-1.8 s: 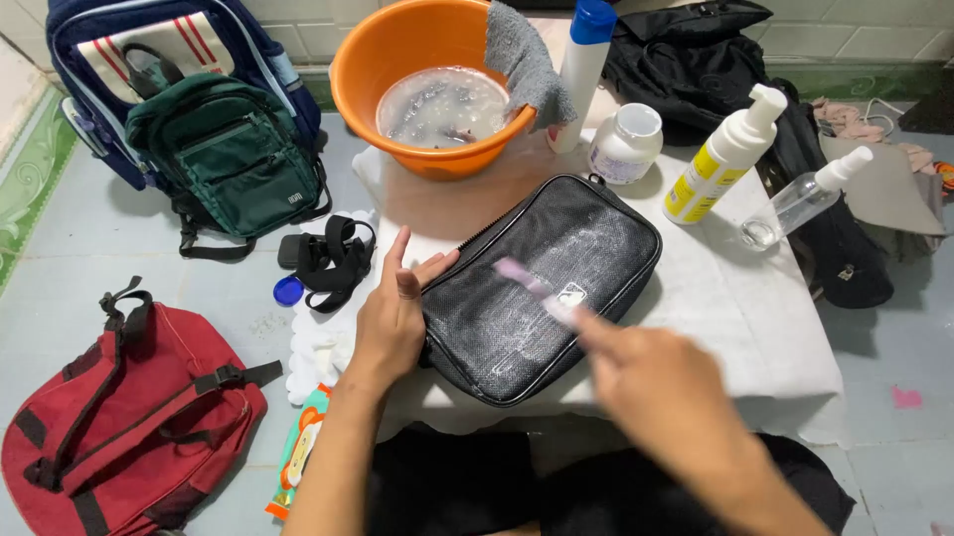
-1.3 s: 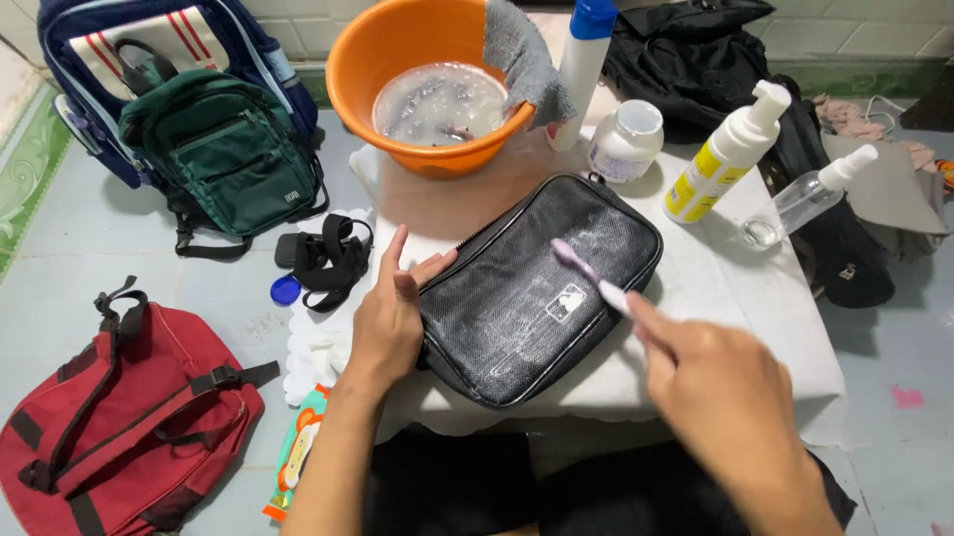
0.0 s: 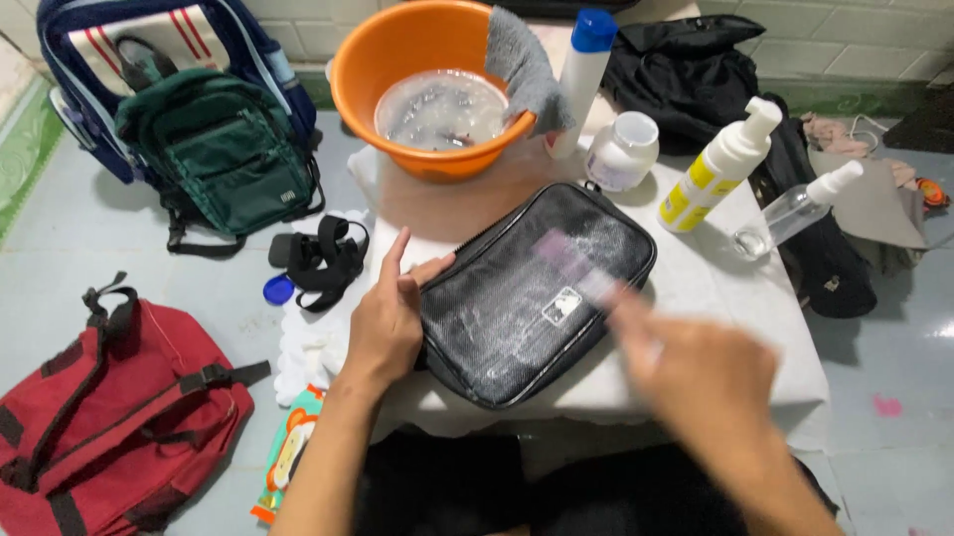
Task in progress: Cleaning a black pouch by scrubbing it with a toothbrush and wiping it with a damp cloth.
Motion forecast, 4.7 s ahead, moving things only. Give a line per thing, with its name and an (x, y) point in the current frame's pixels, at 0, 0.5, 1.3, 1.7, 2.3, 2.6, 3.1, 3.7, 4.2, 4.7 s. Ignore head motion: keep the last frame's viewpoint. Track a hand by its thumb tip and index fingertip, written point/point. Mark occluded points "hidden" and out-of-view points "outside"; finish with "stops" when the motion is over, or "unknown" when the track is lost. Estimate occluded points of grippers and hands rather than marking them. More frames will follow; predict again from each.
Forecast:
pink and white toothbrush: (593, 283) (543, 314) (592, 261) (503, 330) (589, 275) (617, 266) (604, 263) (512, 362) (475, 344) (480, 348)
right hand: (627, 314)/(632, 300) (590, 354)/(577, 328) (633, 295)/(627, 271) (550, 371)/(531, 346) (630, 314)/(620, 282) (660, 311)/(646, 280) (647, 315)/(623, 271) (559, 414)/(538, 373) (512, 390)/(496, 352) (518, 395)/(506, 354)

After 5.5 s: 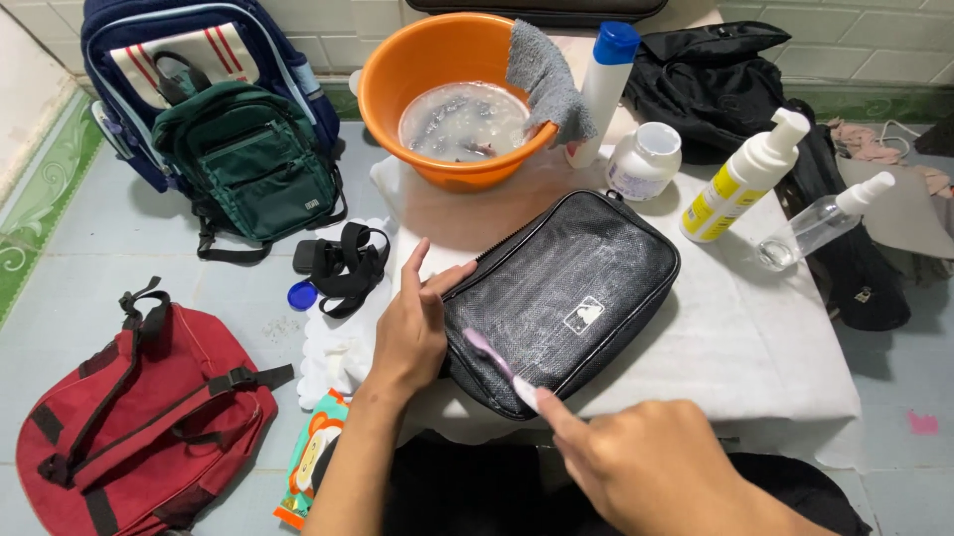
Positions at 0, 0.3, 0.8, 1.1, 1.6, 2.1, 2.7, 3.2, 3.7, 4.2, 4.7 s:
pink and white toothbrush: (520, 384) (502, 381) (529, 381) (500, 369) (492, 361) (481, 360) (532, 315) (516, 328) (496, 349) stops
left hand: (432, 291)/(445, 249) (434, 292)/(429, 244) (439, 290)/(438, 245) (435, 293)/(435, 245) (439, 293)/(427, 240) (431, 295)/(434, 242) (434, 292)/(431, 242) (432, 291)/(447, 247) (443, 291)/(412, 237) stops
right hand: (568, 440)/(552, 395) (545, 441)/(529, 388) (580, 430)/(554, 396) (544, 423)/(523, 386) (528, 411)/(514, 376) (518, 407)/(506, 371) (563, 365)/(553, 324) (562, 374)/(533, 340) (541, 393)/(520, 367) (536, 400)/(516, 371) (541, 402)/(518, 371)

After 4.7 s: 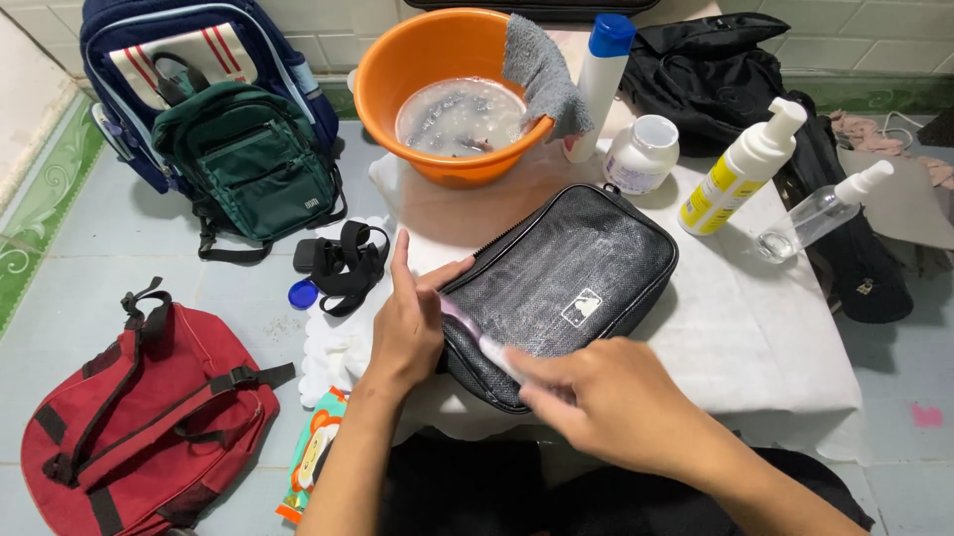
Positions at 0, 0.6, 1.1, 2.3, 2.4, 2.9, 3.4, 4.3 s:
pink and white toothbrush: (489, 348) (507, 328) (619, 297) (522, 345) (529, 340) (537, 374) (651, 292) (658, 246)
left hand: (438, 287)/(401, 231) (398, 293)/(456, 254) (455, 326)/(423, 229) (482, 372)/(431, 236) (480, 372)/(430, 235) (477, 378)/(427, 232) (479, 375)/(429, 238) (476, 370)/(425, 242)
right hand: (536, 394)/(513, 363) (550, 373)/(532, 342) (643, 367)/(634, 315) (569, 402)/(539, 368) (582, 397)/(552, 362) (600, 429)/(570, 400) (703, 336)/(700, 307) (736, 287)/(696, 257)

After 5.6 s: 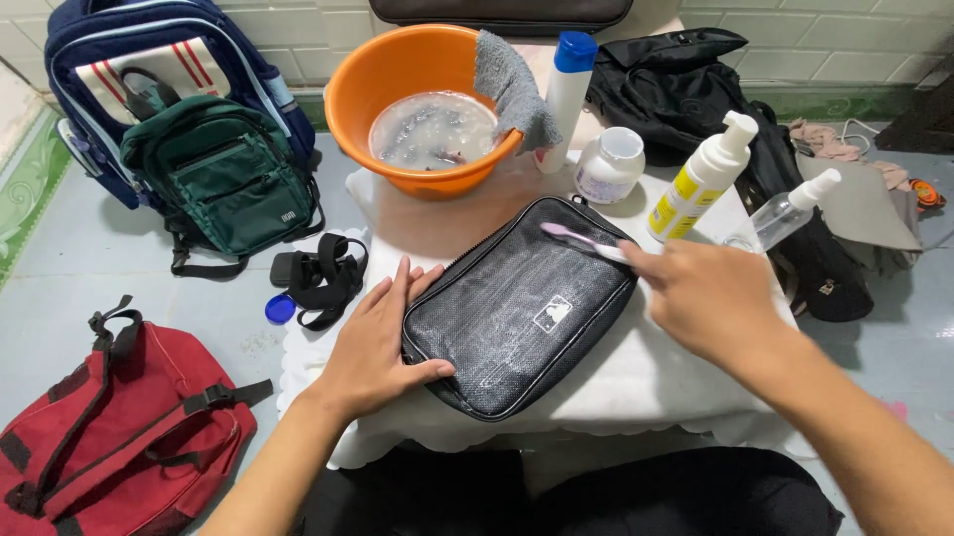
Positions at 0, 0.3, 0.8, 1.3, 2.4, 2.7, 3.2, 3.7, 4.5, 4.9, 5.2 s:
pink and white toothbrush: (605, 250) (646, 268) (630, 274) (617, 271) (591, 244) (592, 240) (578, 248) (531, 300) (545, 278) (580, 234) (581, 236)
right hand: (656, 273)/(631, 250) (720, 305)/(675, 271) (699, 312)/(662, 295) (680, 313)/(644, 293) (636, 278)/(621, 261) (636, 274)/(612, 258) (625, 283)/(602, 270) (595, 334)/(547, 313) (601, 316)/(566, 278) (627, 276)/(597, 237) (634, 271)/(597, 247)

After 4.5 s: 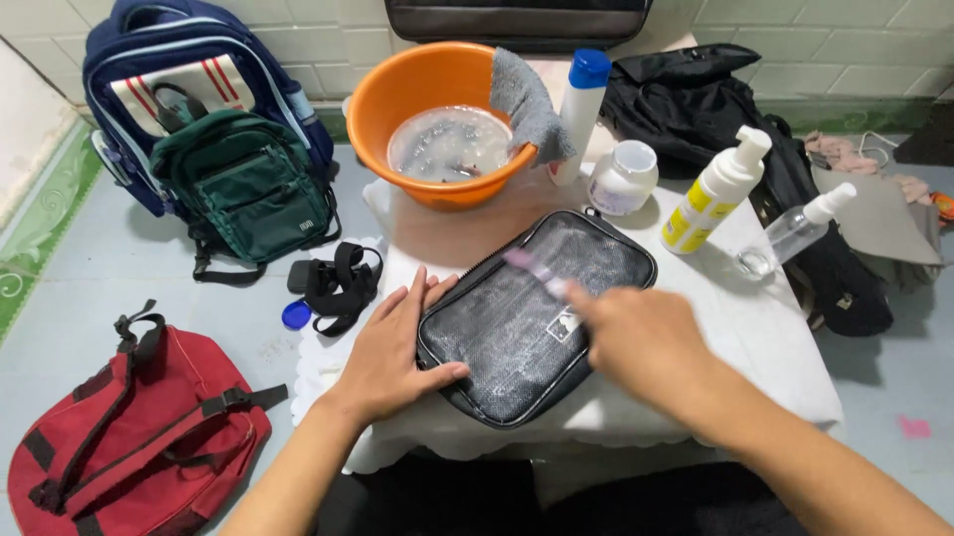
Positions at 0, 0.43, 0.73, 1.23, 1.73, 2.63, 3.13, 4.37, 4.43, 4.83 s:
pink and white toothbrush: (555, 284) (589, 241) (590, 242) (596, 222) (578, 234) (623, 291) (649, 259) (665, 264) (664, 262) (636, 239)
right hand: (610, 322)/(575, 284) (636, 282)/(606, 243) (643, 277)/(606, 253) (663, 234)/(614, 227) (644, 241)/(594, 238) (697, 315)/(646, 293) (727, 296)/(678, 254) (747, 302)/(686, 261) (750, 303)/(689, 261) (714, 277)/(657, 239)

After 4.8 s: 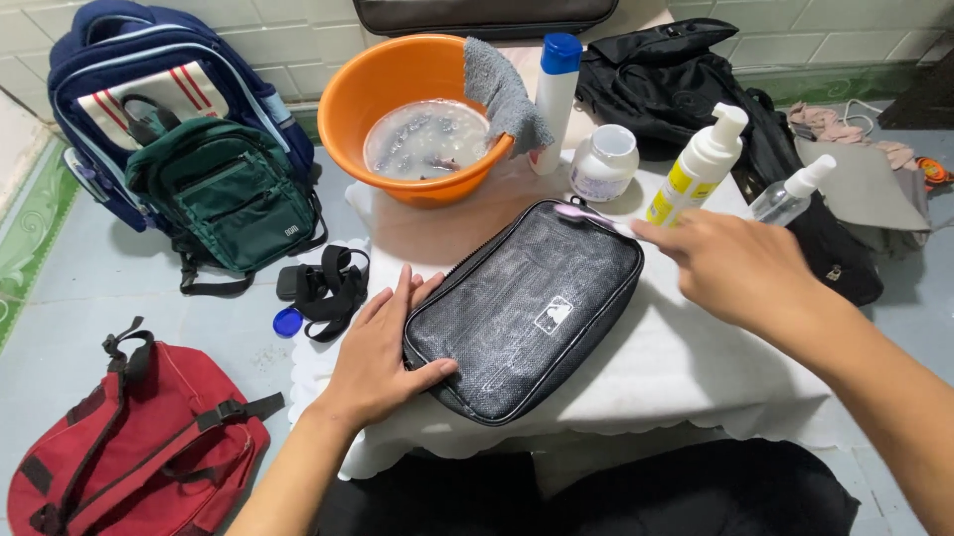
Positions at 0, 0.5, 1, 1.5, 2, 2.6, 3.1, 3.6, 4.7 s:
pink and white toothbrush: (620, 228) (605, 222) (594, 216) (614, 229) (631, 252) (601, 230) (592, 234) (560, 268) (582, 360)
right hand: (700, 262)/(642, 227) (676, 250)/(625, 224) (637, 234)/(610, 224) (684, 267)/(636, 234) (701, 289)/(655, 254) (648, 273)/(620, 232) (638, 269)/(610, 241) (618, 308)/(570, 278) (667, 404)/(598, 362)

